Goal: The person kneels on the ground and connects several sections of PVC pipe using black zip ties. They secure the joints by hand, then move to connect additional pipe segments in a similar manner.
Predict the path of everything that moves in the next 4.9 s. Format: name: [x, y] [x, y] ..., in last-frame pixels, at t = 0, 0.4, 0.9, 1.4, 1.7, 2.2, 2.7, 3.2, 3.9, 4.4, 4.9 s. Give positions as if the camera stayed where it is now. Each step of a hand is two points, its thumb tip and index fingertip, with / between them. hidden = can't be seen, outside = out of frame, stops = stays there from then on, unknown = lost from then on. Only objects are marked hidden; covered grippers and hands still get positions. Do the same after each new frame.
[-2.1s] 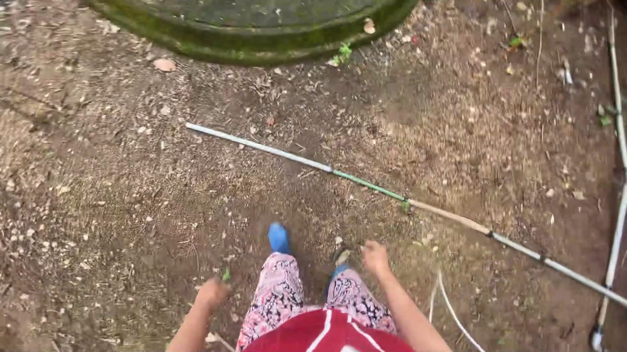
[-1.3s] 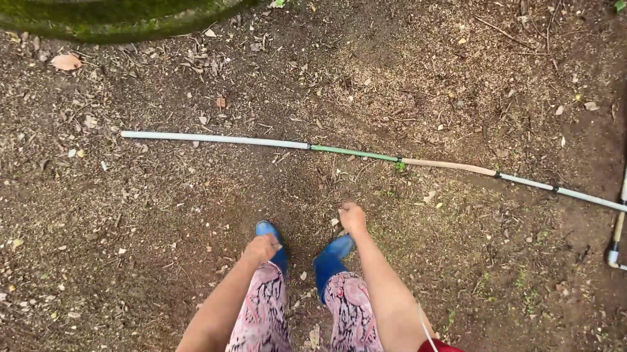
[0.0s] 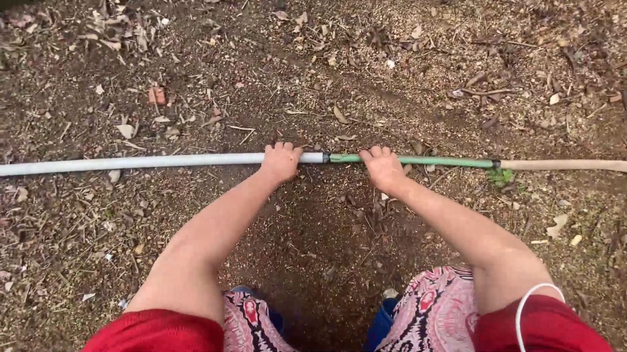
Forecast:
light grey PVC pipe: [157, 161] [159, 167] [147, 140] [142, 173] [136, 196] [135, 201] [133, 206] [133, 199] [140, 197] [144, 210] [143, 203]
green pipe joined to tan hose: [411, 159] [424, 158] [452, 168] [450, 173] [446, 180] [449, 194] [456, 196] [459, 194] [457, 199] [456, 196] [455, 193]
black rubber tie strip: [326, 157] [327, 161] [328, 159] [330, 172] [339, 185] [337, 199] [342, 215] [345, 205] stops
left hand: [296, 173]/[295, 156] [293, 152]/[293, 147] [311, 164]/[316, 151] [314, 180]/[315, 172] [324, 199]/[328, 174] [331, 199]/[335, 182] [328, 200]/[331, 193] [333, 188]/[327, 186] [339, 177]/[332, 187] [343, 184]/[342, 179] [339, 184]/[335, 180]
right hand: [372, 170]/[364, 164] [372, 161]/[366, 160] [380, 159]/[374, 156] [372, 169]/[357, 159] [361, 181]/[365, 170] [353, 197]/[354, 193] [349, 207]/[354, 194] [349, 202]/[354, 190] [351, 204]/[353, 194] [360, 200]/[360, 196] [361, 196]/[361, 193]

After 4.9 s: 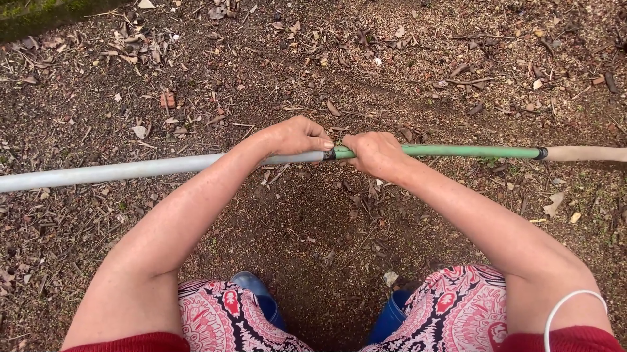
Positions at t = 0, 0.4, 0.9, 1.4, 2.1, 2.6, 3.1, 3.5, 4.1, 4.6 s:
light grey PVC pipe: [152, 167] [154, 174] [148, 170] [148, 169] [149, 169] [145, 186] [151, 186] [153, 202] [154, 195] [156, 206]
black rubber tie strip: [329, 154] [329, 156] [329, 154] [329, 152] [328, 155] [327, 164] [326, 163] [326, 173] stops
left hand: [330, 149]/[327, 149] [326, 166]/[324, 155] [319, 158]/[316, 158] [319, 151]/[319, 146] [321, 153]/[323, 153] [324, 158]/[314, 159] [319, 168]/[315, 163] [318, 175]/[314, 171] [320, 172]/[316, 170] [320, 180]/[318, 174]
right hand: [353, 166]/[353, 162] [352, 170]/[353, 164] [346, 167]/[347, 162] [348, 163]/[350, 160] [349, 165]/[351, 164] [347, 173]/[347, 170] [349, 174]/[347, 170] [349, 180]/[349, 180] stops

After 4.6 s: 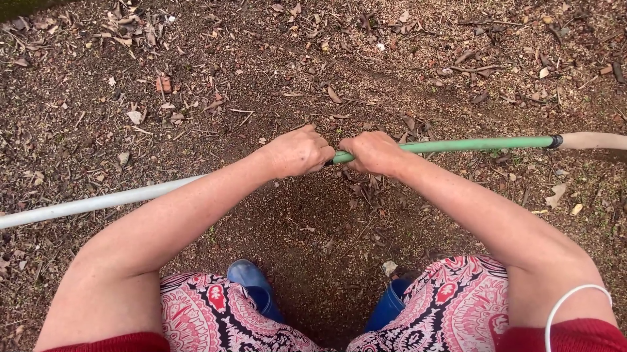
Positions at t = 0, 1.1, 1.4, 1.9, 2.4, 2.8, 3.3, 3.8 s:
light grey PVC pipe: [152, 192] [146, 171] [147, 169] [146, 167] [145, 170] [144, 169] [145, 166] [173, 162]
green pipe joined to tan hose: [443, 146] [424, 152] [421, 154] [423, 149] [422, 148] [418, 145] [420, 143] [415, 140]
black rubber tie strip: [329, 161] [324, 154] [323, 155] [325, 152] [326, 151] [327, 149] [327, 147] [324, 144]
left hand: [321, 168]/[319, 162] [319, 176]/[317, 154] [316, 177]/[316, 154] [317, 173]/[318, 151] [319, 173]/[320, 151] [320, 169]/[320, 147] [319, 170]/[319, 146] [315, 164]/[315, 147]
right hand: [353, 168]/[350, 168] [336, 160]/[330, 155] [335, 158]/[327, 157] [340, 154]/[327, 149] [336, 157]/[333, 158] [335, 156]/[332, 155] [338, 153]/[335, 152] [336, 148]/[327, 150]

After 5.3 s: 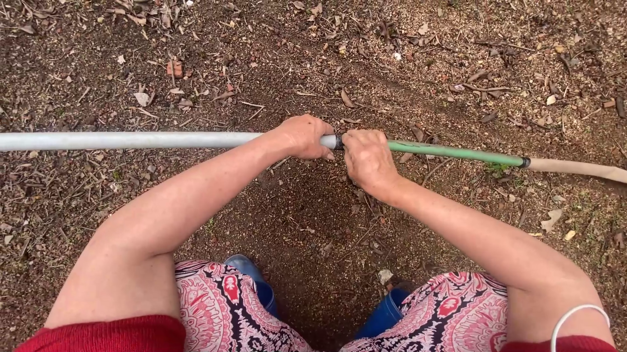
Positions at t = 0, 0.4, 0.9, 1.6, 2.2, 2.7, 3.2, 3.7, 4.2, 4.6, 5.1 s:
light grey PVC pipe: [152, 140] [147, 140] [153, 139] [154, 137] [156, 140] [155, 138] [160, 124] [160, 121] [163, 139] [162, 138] [162, 156]
black rubber tie strip: [339, 142] [339, 142] [342, 138] [340, 141] [341, 144] [341, 142] [346, 137] [346, 135] [349, 142] [341, 148] [337, 155]
left hand: [330, 163]/[332, 138] [333, 161]/[335, 137] [332, 157]/[336, 136] [331, 162]/[332, 139] [330, 163]/[330, 144] [332, 162]/[333, 138] [336, 153]/[333, 135] [337, 151]/[329, 135] [338, 154]/[330, 144] [343, 133]/[327, 143] [349, 135]/[333, 153]
right hand: [347, 148]/[342, 141] [347, 151]/[344, 142] [351, 142]/[349, 141] [352, 151]/[348, 142] [349, 150]/[345, 147] [355, 148]/[354, 149] [350, 160]/[346, 161] [347, 162]/[345, 148] [345, 149]/[340, 154] [350, 174]/[350, 176] [362, 170]/[354, 162]

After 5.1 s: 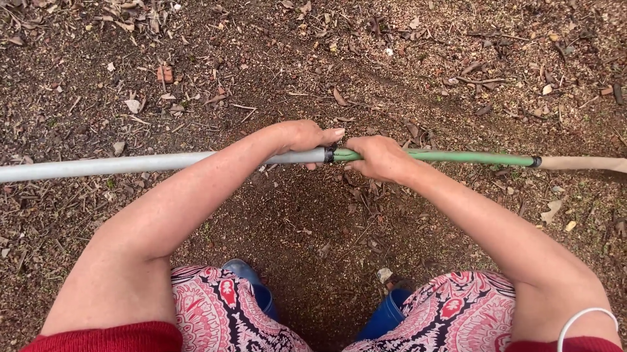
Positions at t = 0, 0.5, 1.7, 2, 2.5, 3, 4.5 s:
light grey PVC pipe: [152, 163] [149, 172] [148, 152] [148, 146] [149, 149] [141, 172] [141, 169]
green pipe joined to tan hose: [434, 155] [431, 162] [437, 142] [439, 142] [439, 138] [440, 145] [433, 143]
black rubber tie strip: [329, 154] [329, 158] [332, 141] [333, 139] [331, 138] [336, 149] [317, 207]
left hand: [341, 134]/[325, 153] [334, 126]/[319, 126] [319, 180]/[320, 176] [302, 187]/[326, 167] [392, 243]/[378, 230] [349, 138]/[345, 142] [320, 172]/[313, 155]
right hand: [355, 169]/[347, 161] [352, 176]/[346, 168] [353, 158]/[350, 149] [358, 156]/[351, 148] [358, 156]/[350, 147] [364, 167]/[355, 151] [354, 155]/[358, 147]

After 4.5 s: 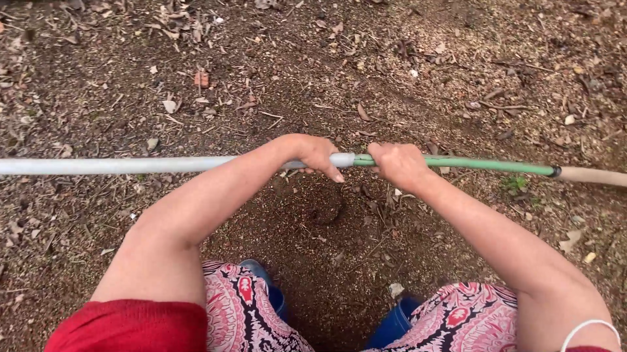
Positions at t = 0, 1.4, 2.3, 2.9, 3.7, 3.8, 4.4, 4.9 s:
light grey PVC pipe: [176, 164] [171, 146] [160, 148] [121, 145] [199, 160] [220, 155] [369, 87] [538, 65]
green pipe joined to tan hose: [454, 162] [440, 153] [423, 156] [447, 132] [412, 173] stops
left hand: [342, 182]/[335, 166] [319, 166]/[322, 148] [298, 170]/[301, 165] [257, 134]/[256, 124] [307, 153]/[302, 138] [320, 162]/[317, 148] [423, 138]/[415, 129] [485, 186]/[493, 189]
right hand: [374, 168]/[379, 161] [363, 149]/[372, 150] [355, 160]/[357, 153] [389, 124]/[396, 124] [340, 164]/[351, 151] [357, 153]/[356, 139] [437, 172]/[444, 171] [436, 227]/[441, 228]

